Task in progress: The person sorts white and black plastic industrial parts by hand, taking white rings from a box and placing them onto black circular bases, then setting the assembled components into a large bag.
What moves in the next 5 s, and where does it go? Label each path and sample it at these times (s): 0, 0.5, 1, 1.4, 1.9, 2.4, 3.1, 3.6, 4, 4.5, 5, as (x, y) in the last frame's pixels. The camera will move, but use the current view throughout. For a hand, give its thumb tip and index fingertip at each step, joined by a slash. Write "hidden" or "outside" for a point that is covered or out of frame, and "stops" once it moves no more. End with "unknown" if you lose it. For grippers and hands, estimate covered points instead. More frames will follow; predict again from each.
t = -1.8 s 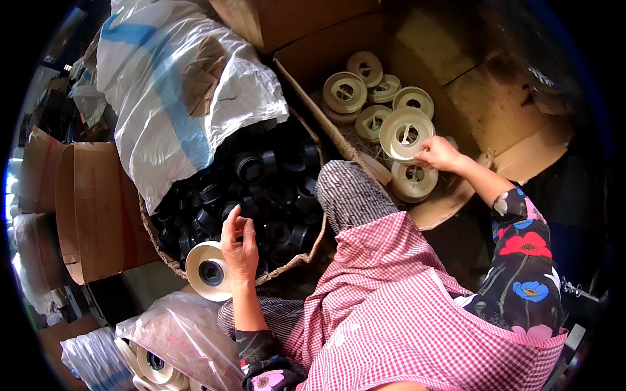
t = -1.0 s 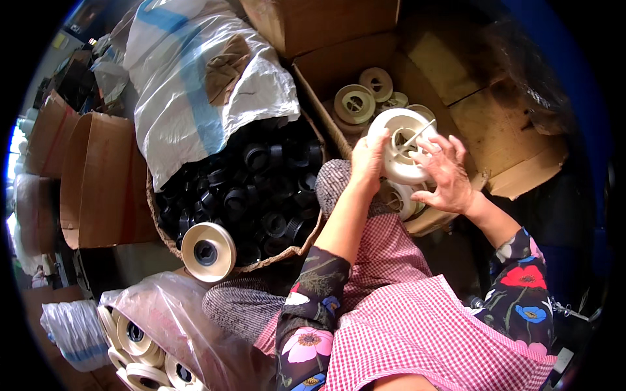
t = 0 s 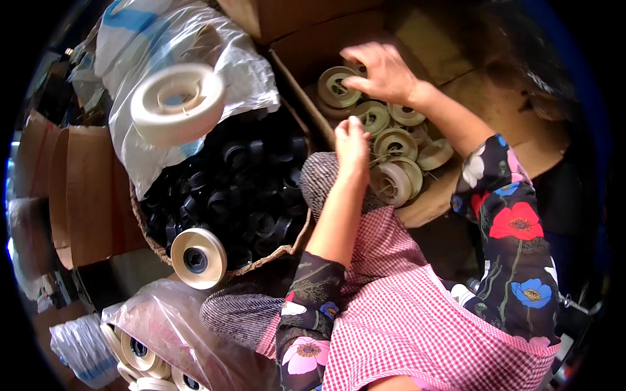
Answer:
white plastic ring: (178, 105) (173, 153) stops
white plastic ring: (434, 154) (408, 146) (389, 130) (379, 135) (352, 62) (219, 116) stops
white plastic ring: hidden hidden hidden hidden hidden (413, 140) (396, 117) (388, 134) (371, 76) (197, 98) (197, 98)
white plastic ring: hidden hidden hidden hidden (432, 158) (432, 158) (432, 158) (432, 158) (432, 158) (437, 160) (436, 145)
left hand: (353, 116)/(350, 119) (378, 123)/(366, 125) (382, 125)/(371, 122) (385, 132)/(362, 113) (357, 115)/(344, 121) (356, 113)/(349, 119) (380, 117)/(369, 125) (385, 132)/(366, 125) (342, 115)/(331, 122) (362, 112)/(355, 119) (364, 119)/(352, 123)
right hand: (352, 81)/(347, 53) (417, 139)/(417, 129) (402, 171)/(403, 131) (381, 176)/(385, 138) (362, 103)/(354, 56) (400, 154)/(406, 151) (433, 106)/(415, 104) (395, 176)/(388, 141) (371, 112)/(364, 79) (425, 176)/(428, 158) (431, 163)/(432, 150)

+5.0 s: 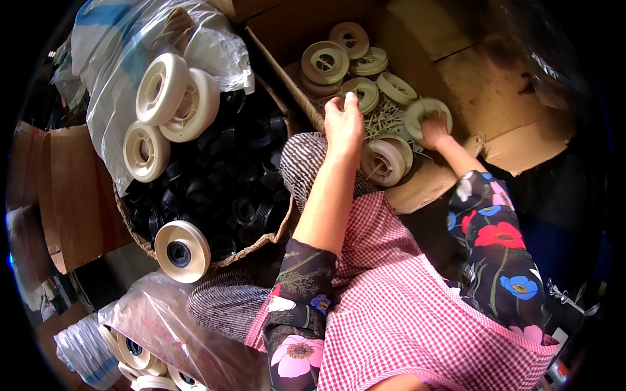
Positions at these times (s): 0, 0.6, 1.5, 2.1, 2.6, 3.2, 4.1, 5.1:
white plastic ring: (428, 121) (375, 109) (370, 82) (214, 139) (247, 187) stops
white plastic ring: hidden hidden hidden (390, 155) (383, 138) (377, 112) (261, 51) (181, 107)
white plastic ring: (397, 89) (397, 89) (397, 89) (397, 89) (397, 89) (399, 89) (402, 88) (386, 80)
left hand: (348, 95)/(336, 99) (366, 95)/(350, 96) (337, 85)/(353, 78) (191, 140)/(179, 144) (368, 110)/(349, 110) (363, 113)/(348, 104) (255, 92)/(263, 77) (336, 93)/(331, 105)
right hand: (423, 140)/(424, 127) (386, 155)/(376, 115) (435, 52)/(373, 55) (410, 140)/(420, 129) (400, 129)/(401, 117) (389, 160)/(388, 114) (399, 94)/(408, 83) (412, 68)/(399, 67)

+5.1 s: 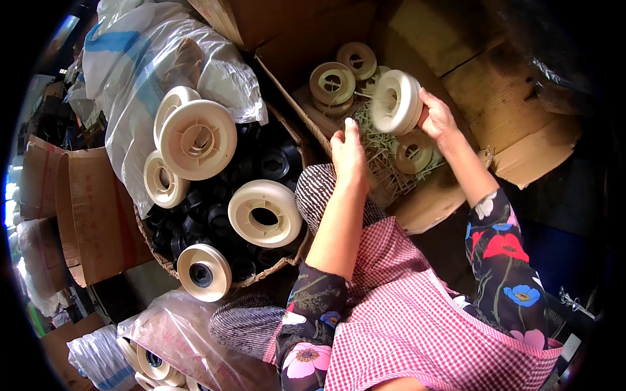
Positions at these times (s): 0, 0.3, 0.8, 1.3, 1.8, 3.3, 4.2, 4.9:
white plastic ring: (396, 102) (366, 111) (367, 128) (362, 77) (171, 235) stops
white plastic ring: (381, 83) (381, 83) (381, 83) (381, 81) (380, 80) (393, 150) (216, 172) (213, 212)
left hand: (347, 120)/(344, 130) (353, 120)/(344, 123) (367, 134)/(338, 126) (332, 119)/(329, 132) (341, 125)/(345, 132) (369, 113)/(370, 119) (346, 123)/(350, 129) (358, 116)/(361, 126)
right hand: (420, 88)/(408, 87) (417, 110)/(413, 104) (368, 171)/(367, 138) (358, 130)/(351, 76) (377, 101)/(378, 85) (404, 181)/(395, 155) (332, 83)/(334, 74) (346, 104)/(349, 112)

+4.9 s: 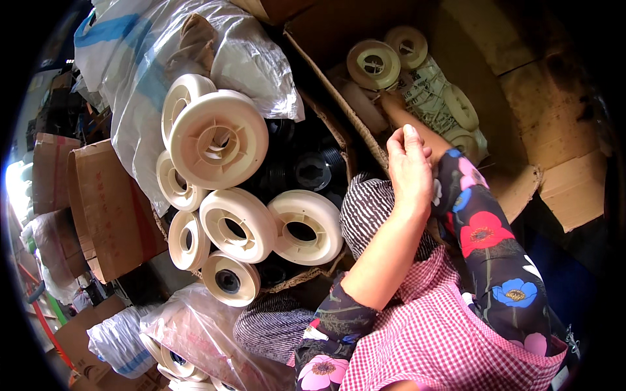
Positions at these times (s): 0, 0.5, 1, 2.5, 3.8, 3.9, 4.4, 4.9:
white plastic ring: (364, 106) (423, 121) (428, 127) (359, 95) (467, 160) (466, 156) (465, 156) (473, 174)
left hand: (408, 124)/(406, 129) (416, 122)/(389, 119) (429, 129)/(397, 105) (430, 136)/(418, 129) (425, 129)/(424, 107) (422, 124)/(421, 104) (430, 121)/(425, 101) (439, 121)/(417, 108)
right hand: (380, 88)/(383, 96) (450, 117)/(442, 109) (453, 173)/(469, 135) (373, 97)/(374, 97) (528, 160)/(474, 125) (526, 156)/(472, 125) (515, 157)/(468, 131) (493, 146)/(475, 136)

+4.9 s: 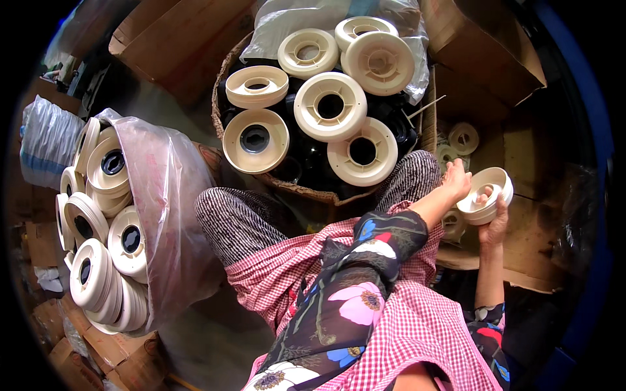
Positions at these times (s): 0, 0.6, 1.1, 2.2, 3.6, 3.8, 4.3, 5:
white plastic ring: (331, 107) (331, 107) (331, 107) (324, 106) (297, 127) (302, 129) stops
white plastic ring: (485, 195) (461, 102) (325, 103) stops
black threaded plastic base: hidden hidden hidden (283, 140) (286, 139) (289, 128) stops
left hand: (470, 173)/(461, 160) (310, 178)/(305, 170) (302, 176)/(288, 162) (292, 149)/(280, 157) (285, 121)/(295, 117) (300, 133)/(293, 116) (302, 138)/(292, 111) (303, 138)/(285, 108)
right hand: (499, 193)/(489, 187) (431, 137)/(451, 103) (431, 106)/(436, 96) (339, 131)/(336, 98) (318, 143)/(307, 122) (318, 116)/(305, 108) (316, 113)/(307, 110) (310, 124)/(303, 110)

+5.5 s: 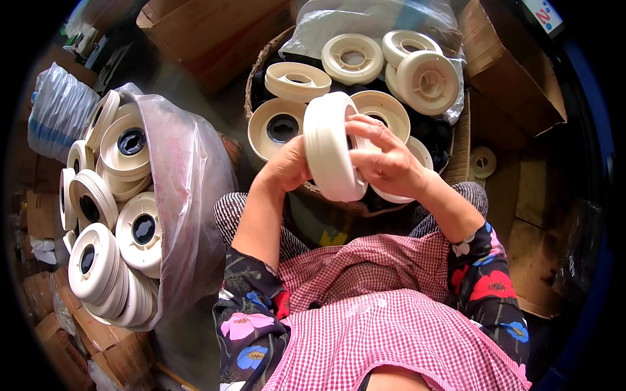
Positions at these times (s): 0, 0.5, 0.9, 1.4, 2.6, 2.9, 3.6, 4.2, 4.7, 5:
white plastic ring: (335, 147) (351, 145) (337, 177) (347, 146) (357, 135) (351, 135) (293, 120) (271, 132) stops
white plastic ring: (380, 114) (380, 114) (380, 114) (380, 114) (380, 114) (380, 114) (370, 128) (389, 104) (398, 96) (380, 109)
black threaded plastic base: (332, 135) (335, 138) (349, 182) hidden (337, 130) (331, 129) (284, 114) (268, 129) stops
black threaded plastic base: hidden hidden hidden hidden hidden hidden hidden (354, 123) (356, 121) (366, 107)
left hand: (319, 127)/(337, 128) (349, 147)/(339, 125) (316, 139)/(343, 133) (335, 136)/(343, 123) (353, 139)/(341, 114) (344, 131)/(339, 115) (299, 117)/(274, 101) (352, 137)/(356, 119) (358, 133)/(347, 124) (371, 124)/(366, 117)
right hand: (362, 163)/(345, 159) (361, 144)/(348, 125) (363, 213)/(362, 213) (365, 169)/(359, 127) (369, 161)/(360, 113) (361, 153)/(356, 120) (389, 116)/(399, 109) (390, 103)/(411, 90) (405, 96)/(399, 94) (398, 94)/(379, 101)

